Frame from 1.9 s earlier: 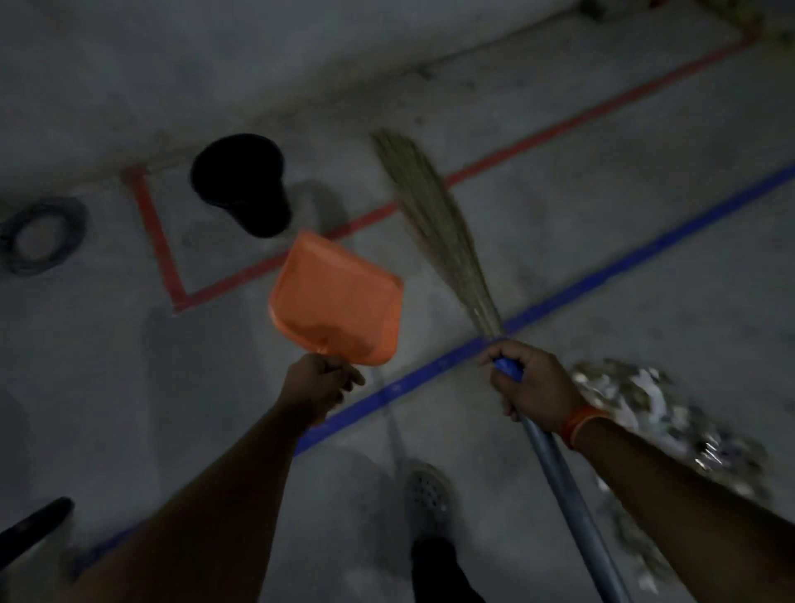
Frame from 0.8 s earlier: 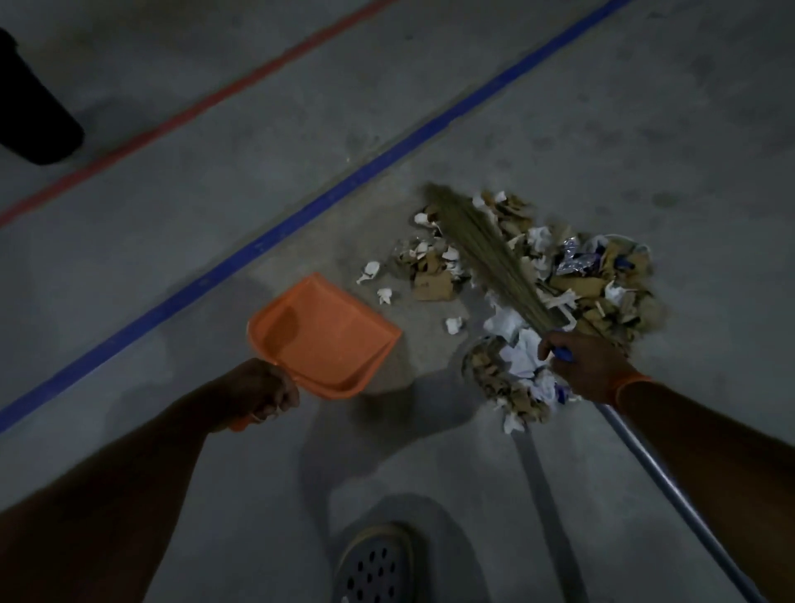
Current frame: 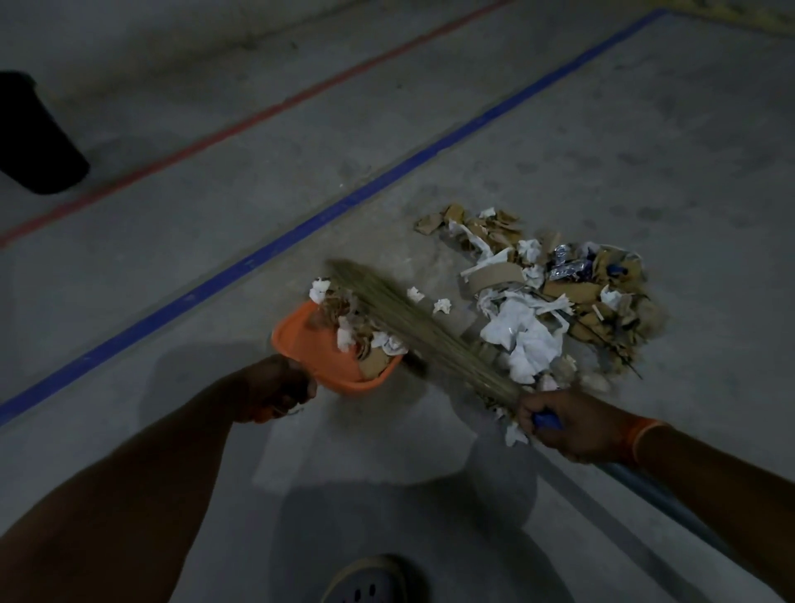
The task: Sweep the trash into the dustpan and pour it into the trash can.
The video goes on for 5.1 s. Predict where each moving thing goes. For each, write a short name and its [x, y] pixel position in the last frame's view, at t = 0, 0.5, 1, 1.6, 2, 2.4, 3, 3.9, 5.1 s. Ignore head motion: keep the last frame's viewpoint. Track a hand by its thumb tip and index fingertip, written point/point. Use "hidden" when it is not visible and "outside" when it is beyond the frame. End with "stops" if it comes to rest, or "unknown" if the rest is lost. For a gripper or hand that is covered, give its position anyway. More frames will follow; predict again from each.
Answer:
orange plastic dustpan: [333, 348] [332, 351] [332, 358] [344, 383] [343, 378] [331, 362] [313, 331] outside outside
grass broom with blue-grey handle: [515, 400] [538, 404] [581, 395] [569, 421] [549, 452] [554, 434] [518, 355] outside outside
pile of paper and cardboard scraps: [540, 298] [540, 301] [539, 303] [539, 304] [539, 300] [537, 301] [524, 302] stops
left hand: [311, 388]/[309, 396] [302, 398]/[311, 409] [292, 413]/[292, 426] [289, 434]/[287, 448] [306, 423]/[306, 436] [304, 410]/[302, 423] [276, 393]/[281, 405] outside outside
right hand: [543, 432]/[536, 436] [561, 439]/[554, 444] [602, 431]/[595, 436] [589, 458]/[583, 460] [578, 493]/[573, 495] [578, 473]/[580, 482] [532, 388]/[526, 390] outside outside

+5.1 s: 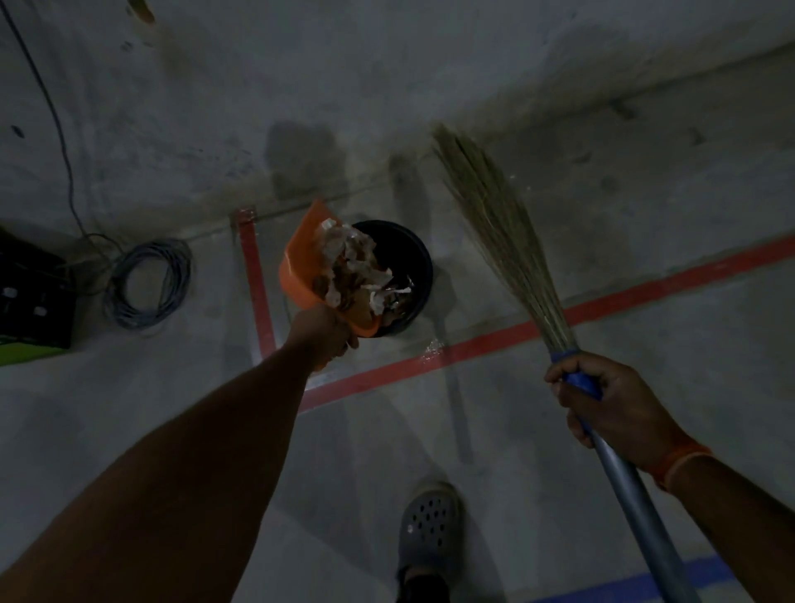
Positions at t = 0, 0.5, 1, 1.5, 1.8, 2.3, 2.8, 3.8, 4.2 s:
orange plastic dustpan: [325, 274] [320, 263] [335, 261] [562, 508] outside outside outside outside outside
grass broom with blue-grey handle: [564, 354] [562, 362] [594, 387] outside outside hidden outside outside outside
left hand: [343, 328]/[349, 345] [345, 332]/[340, 335] [354, 334]/[362, 347] outside outside outside outside outside outside
right hand: [560, 387]/[553, 384] [558, 395]/[551, 392] [585, 421]/[578, 416] outside outside unknown

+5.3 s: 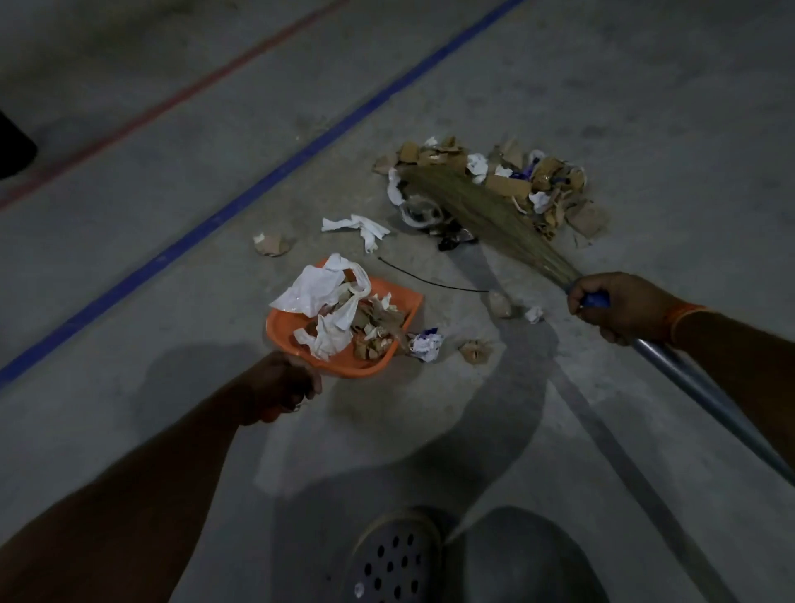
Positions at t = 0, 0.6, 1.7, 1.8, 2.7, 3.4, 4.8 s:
orange plastic dustpan: [340, 323] [345, 317] [323, 325] [322, 328] [298, 308] outside outside
grass broom with blue-grey handle: [578, 286] [594, 316] [550, 343] [555, 359] [538, 321] [189, 28] outside
pile of paper and cardboard scraps: [484, 199] [497, 191] [501, 185] stops
left hand: [312, 379]/[319, 390] [308, 381]/[318, 383] [297, 367]/[302, 377] [299, 369]/[305, 377] [273, 366]/[283, 377] outside outside
right hand: [590, 313]/[579, 314] [616, 348]/[604, 352] [574, 371]/[568, 375] [583, 390]/[575, 393] [556, 355]/[544, 357] [218, 85]/[183, 64] outside

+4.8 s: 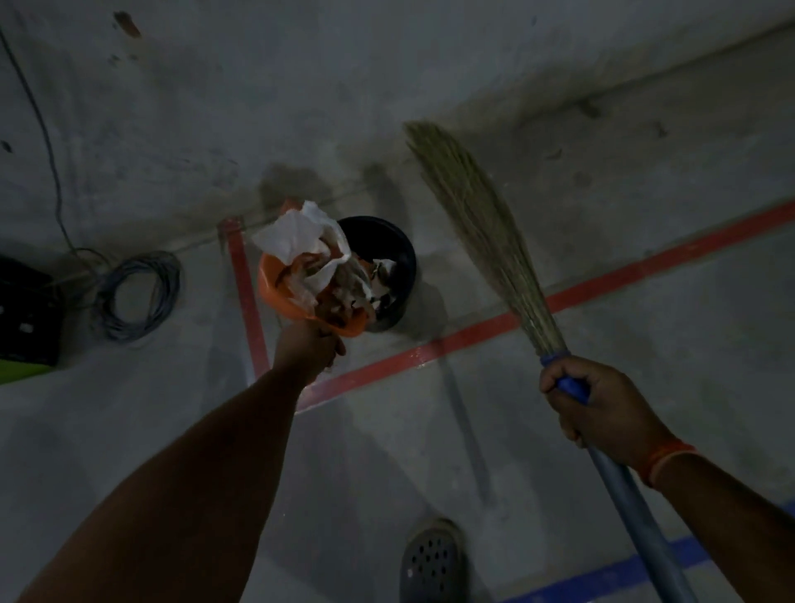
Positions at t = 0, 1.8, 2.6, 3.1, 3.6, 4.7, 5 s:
orange plastic dustpan: [311, 276] [304, 261] outside outside outside outside outside
grass broom with blue-grey handle: [555, 358] [600, 421] outside hidden hidden outside outside
left hand: [327, 343]/[340, 353] [330, 346]/[340, 359] outside outside outside outside outside
right hand: [555, 393]/[547, 389] [595, 460]/[591, 462] outside unknown

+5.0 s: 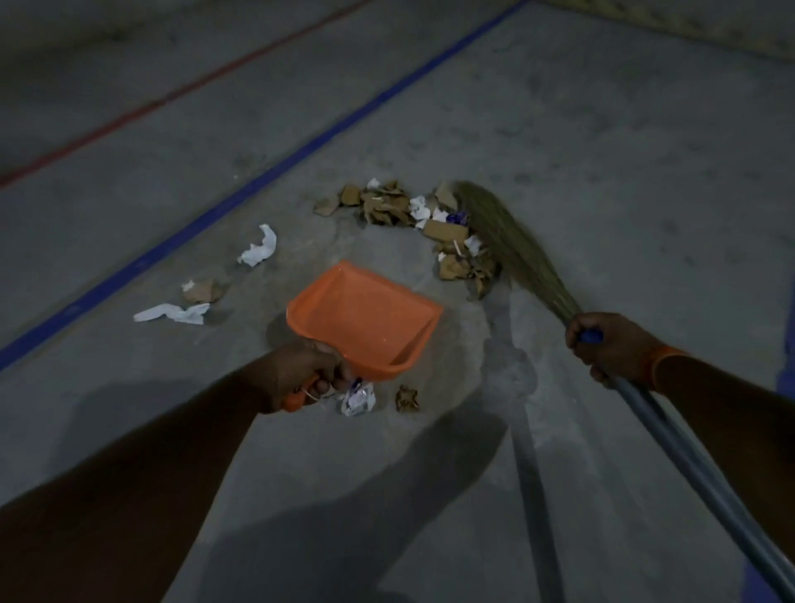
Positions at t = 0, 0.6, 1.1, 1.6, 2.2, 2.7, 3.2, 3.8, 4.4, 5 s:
orange plastic dustpan: [363, 322] [334, 341] [338, 355] [313, 386] [274, 397] [262, 386] [259, 451] [290, 417] [244, 453] [246, 426]
grass broom with blue-grey handle: [579, 322] [659, 390] [607, 424] [597, 421] [596, 422] [579, 392] [533, 400] [549, 412] [516, 377] [479, 339]
pile of paper and cardboard scraps: [429, 226] [420, 256] [415, 271] [388, 289] [385, 299] [385, 300] [383, 293] [369, 321] stops
left hand: [330, 375]/[345, 380] [300, 407]/[314, 406] [295, 424]/[311, 426] [253, 466]/[259, 469] [226, 465]/[220, 484] [212, 473]/[207, 492] [185, 539]/[178, 561] [225, 496]/[226, 517] [155, 564]/[155, 573] [178, 512]/[198, 508]
right hand: [584, 351]/[577, 349] [672, 427]/[669, 428] [625, 460]/[618, 461] [614, 456]/[613, 462] [610, 456]/[607, 463] [591, 428]/[583, 432] [548, 428]/[540, 431] [570, 443]/[563, 451] [527, 404]/[524, 408] [501, 362]/[492, 366]

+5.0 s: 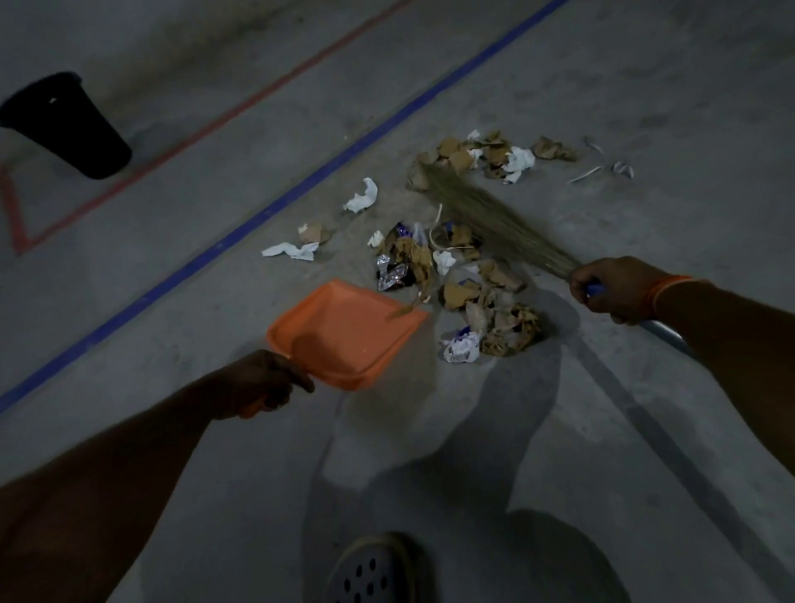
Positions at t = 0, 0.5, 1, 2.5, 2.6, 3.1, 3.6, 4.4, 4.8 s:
orange plastic dustpan: [344, 334] [353, 326] [343, 340] [370, 331] [367, 337] [337, 346] [375, 394] [412, 382] [392, 348]
grass broom with blue-grey handle: [576, 276] [561, 323] [560, 356] [718, 390] [725, 402] [723, 439] [670, 452] [596, 476] [605, 465]
pile of paper and cardboard scraps: [456, 274] [418, 289] [380, 306] [429, 317] [423, 322] [399, 326] [424, 358] [413, 380] [393, 344]
left hand: [290, 391]/[304, 392] [315, 379]/[329, 378] [313, 380]/[328, 381] [303, 393]/[316, 405] [295, 401]/[306, 412] [264, 414]/[269, 428] [303, 463]/[305, 467] [361, 430]/[367, 441] [347, 405]/[358, 416]
right hand: [600, 303]/[589, 304] [583, 344]/[574, 346] [590, 388]/[582, 391] [737, 436]/[728, 439] [747, 448]/[736, 450] [743, 482]/[733, 482] [691, 497]/[684, 497] [622, 521]/[618, 528] [623, 510]/[623, 519]

